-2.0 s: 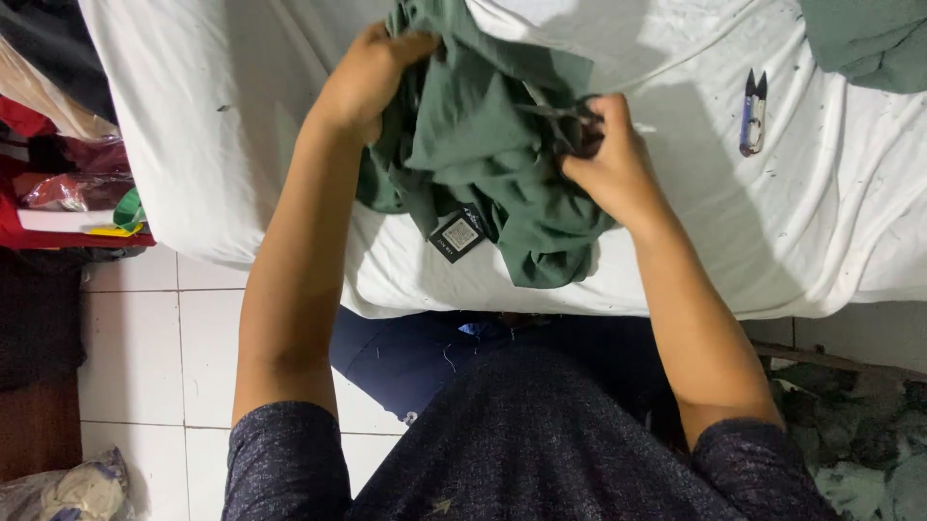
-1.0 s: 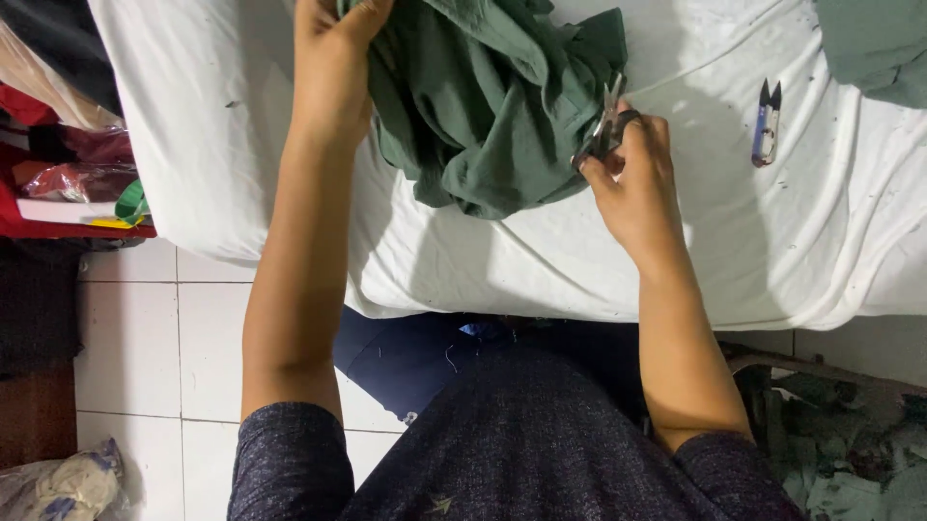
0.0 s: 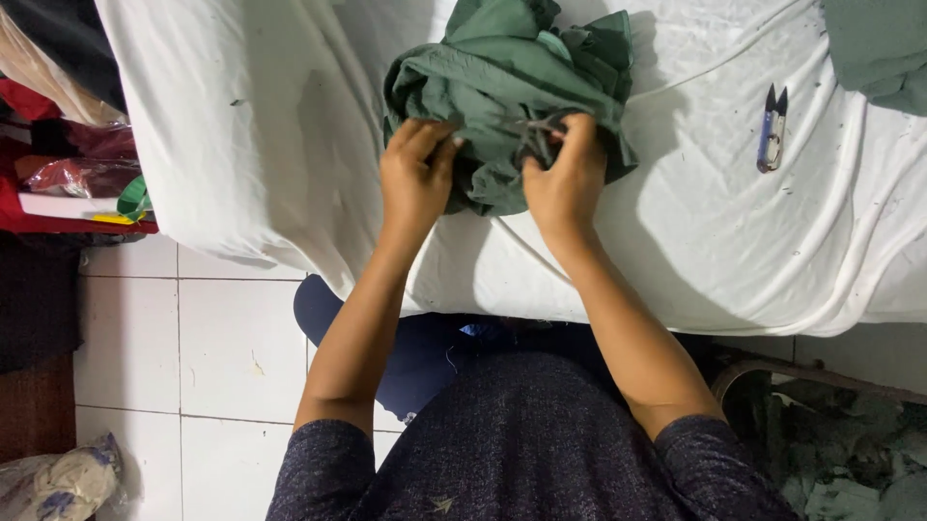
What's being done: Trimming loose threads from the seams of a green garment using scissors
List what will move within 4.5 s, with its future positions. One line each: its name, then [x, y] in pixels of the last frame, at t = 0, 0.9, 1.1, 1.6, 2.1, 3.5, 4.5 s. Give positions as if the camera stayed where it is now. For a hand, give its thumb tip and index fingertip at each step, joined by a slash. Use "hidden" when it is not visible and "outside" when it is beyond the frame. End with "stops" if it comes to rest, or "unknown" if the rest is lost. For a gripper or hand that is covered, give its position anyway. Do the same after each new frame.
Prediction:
green garment: [507, 101] [499, 123] [498, 115] [498, 114] [533, 156] [487, 122] [497, 129]
black-handled scissors: [539, 135] [610, 143] [554, 143] [563, 126] [748, 23] [687, 66] [676, 162]
left hand: [457, 136]/[457, 135] [450, 157]/[451, 127] [435, 154]/[442, 84] [438, 137]/[454, 105] [436, 42]/[388, 48] [358, 100]/[357, 114] [470, 152]/[431, 153]
right hand: [532, 161]/[562, 129] [576, 161]/[619, 109] [528, 174]/[559, 116] [546, 134]/[555, 117] [696, 26]/[721, 24] [646, 65]/[666, 75] [670, 183]/[712, 179]

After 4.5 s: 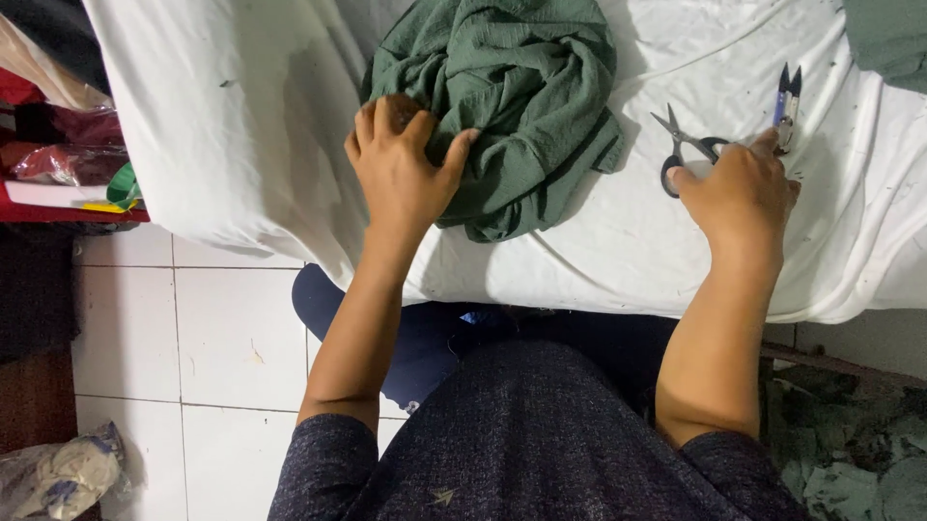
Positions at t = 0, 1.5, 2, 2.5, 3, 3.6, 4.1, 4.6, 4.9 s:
green garment: [500, 113] [472, 114] [478, 113] [488, 121] [479, 100] [484, 117] [484, 114] [468, 116] [477, 122]
left hand: [471, 137]/[431, 139] outside [353, 6]/[376, 23] [341, 51]/[351, 47] outside [384, 127]/[397, 112] [507, 154]/[484, 126] [426, 121]/[436, 129] [425, 97]/[430, 115]
right hand: [677, 169]/[719, 165] [499, 140]/[513, 120] [575, 76]/[587, 74] [613, 62]/[628, 44] unknown

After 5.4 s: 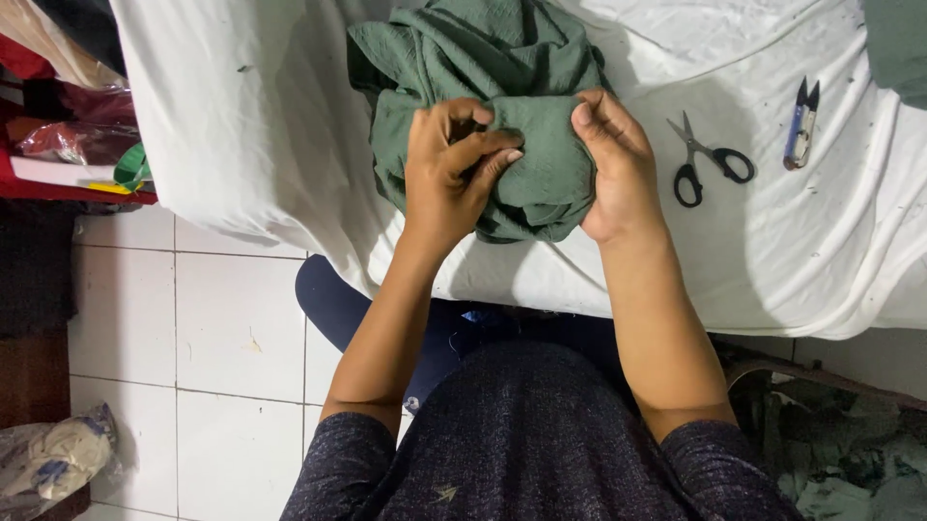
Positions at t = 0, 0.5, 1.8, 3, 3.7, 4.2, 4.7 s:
green garment: [485, 116] [489, 122] [487, 124] [479, 127] [497, 126] [512, 126] [538, 123]
left hand: [519, 152]/[512, 134] [494, 297]/[481, 291] [450, 125]/[466, 111] [491, 144]/[489, 126] [422, 101]/[407, 87] [445, 113]/[408, 77] [370, 143]/[372, 144]
right hand: [581, 107]/[577, 121] [611, 83]/[613, 102] [544, 180]/[598, 132] [601, 172]/[620, 142] [490, 172]/[546, 75] [620, 88]/[627, 82] [642, 92]/[651, 61]

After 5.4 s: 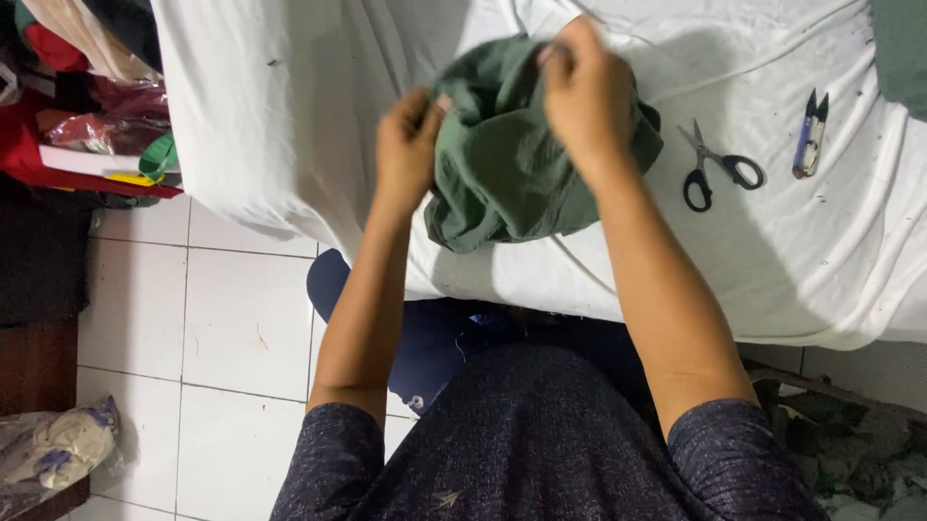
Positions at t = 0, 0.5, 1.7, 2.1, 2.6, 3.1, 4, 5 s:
left hand: [443, 101]/[425, 128] [394, 79]/[399, 78] [496, 162]/[495, 163] [524, 189]/[515, 196] [520, 172]/[504, 143] [494, 146]/[497, 145] [509, 157]/[506, 147] [489, 144]/[480, 102]
right hand: [553, 51]/[555, 48] [637, 9]/[634, 35] [572, 191]/[575, 203] [536, 174]/[540, 156] [582, 128]/[596, 129] [579, 117]/[592, 117] [551, 192]/[588, 153] [643, 56]/[598, 60]

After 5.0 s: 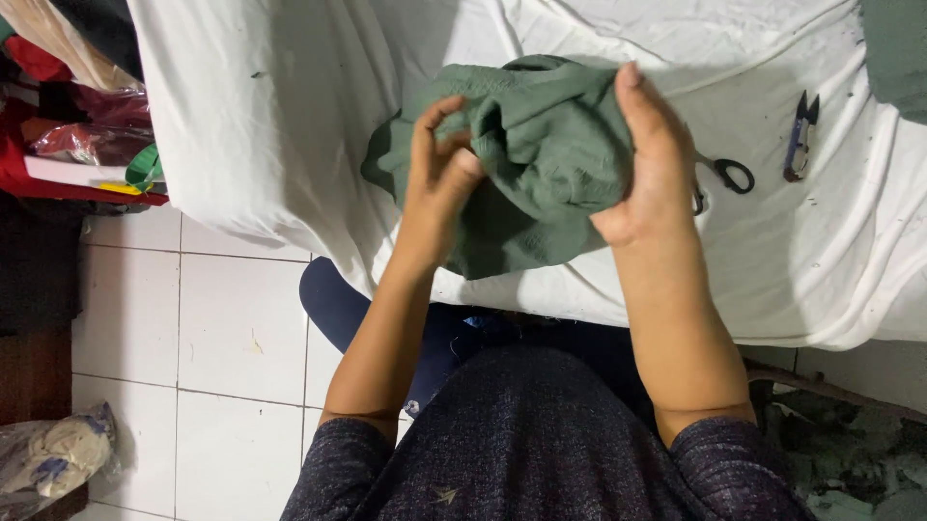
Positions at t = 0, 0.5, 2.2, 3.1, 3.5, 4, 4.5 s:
green garment: [514, 159] [508, 156] [496, 106] [528, 137] [520, 136] [512, 149] [425, 116]
left hand: [476, 155]/[467, 111] [456, 154]/[445, 131] [368, 26]/outside [409, 143]/[382, 137] [458, 239]/[457, 227] [319, 207]/[330, 202] [217, 97]/[218, 108]
right hand: [628, 68]/[584, 69] [588, 143]/[621, 109] outside [640, 126]/[674, 108] [589, 230]/[605, 211] [599, 289]/[601, 240] [646, 28]/outside

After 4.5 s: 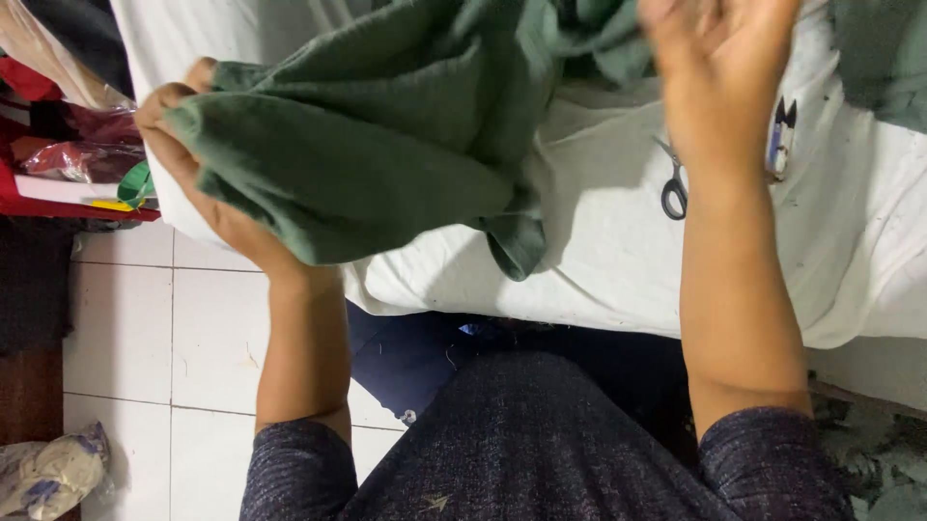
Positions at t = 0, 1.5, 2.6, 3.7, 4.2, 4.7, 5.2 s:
green garment: [413, 130] [515, 146] [507, 167] [516, 171] [501, 170] [505, 182] [506, 158]
left hand: [209, 116]/[211, 127] [198, 143]/[208, 105] [474, 227]/[461, 182] [391, 185]/[393, 184] [390, 369]/[375, 367] [388, 220]/[391, 221] [425, 215]/[393, 179]
right hand: [624, 42]/outside outside [597, 120]/[600, 123] [446, 165]/[447, 155] [454, 95]/[453, 100] [569, 253]/[566, 261] [548, 234]/[585, 184]

